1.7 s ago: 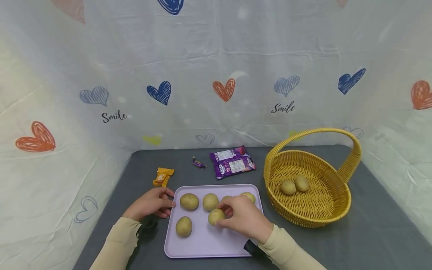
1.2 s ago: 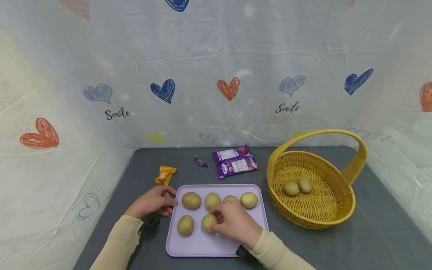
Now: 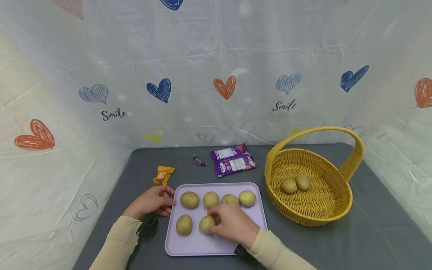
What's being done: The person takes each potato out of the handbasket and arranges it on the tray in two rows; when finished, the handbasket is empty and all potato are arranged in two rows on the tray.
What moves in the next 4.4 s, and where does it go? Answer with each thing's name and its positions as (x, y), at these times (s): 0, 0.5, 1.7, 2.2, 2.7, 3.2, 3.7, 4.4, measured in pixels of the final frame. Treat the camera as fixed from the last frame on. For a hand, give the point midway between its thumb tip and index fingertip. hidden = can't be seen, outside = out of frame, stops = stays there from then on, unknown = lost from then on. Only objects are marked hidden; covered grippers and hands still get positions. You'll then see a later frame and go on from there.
yellow-brown potato: (303, 182) (303, 182) hidden (302, 182) (302, 181) (305, 178) (288, 192) (239, 219)
right hand: (206, 224) (206, 224) (288, 182) (299, 180) (299, 182) (300, 177) (283, 193) (235, 221)

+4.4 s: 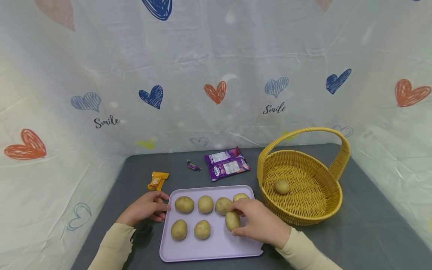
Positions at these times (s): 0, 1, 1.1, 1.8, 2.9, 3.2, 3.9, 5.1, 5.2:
yellow-brown potato: (233, 221) (226, 228) stops
right hand: (229, 224) (222, 230) (222, 230) (222, 231) (222, 231) (240, 218) (281, 182) (278, 183) (277, 183)

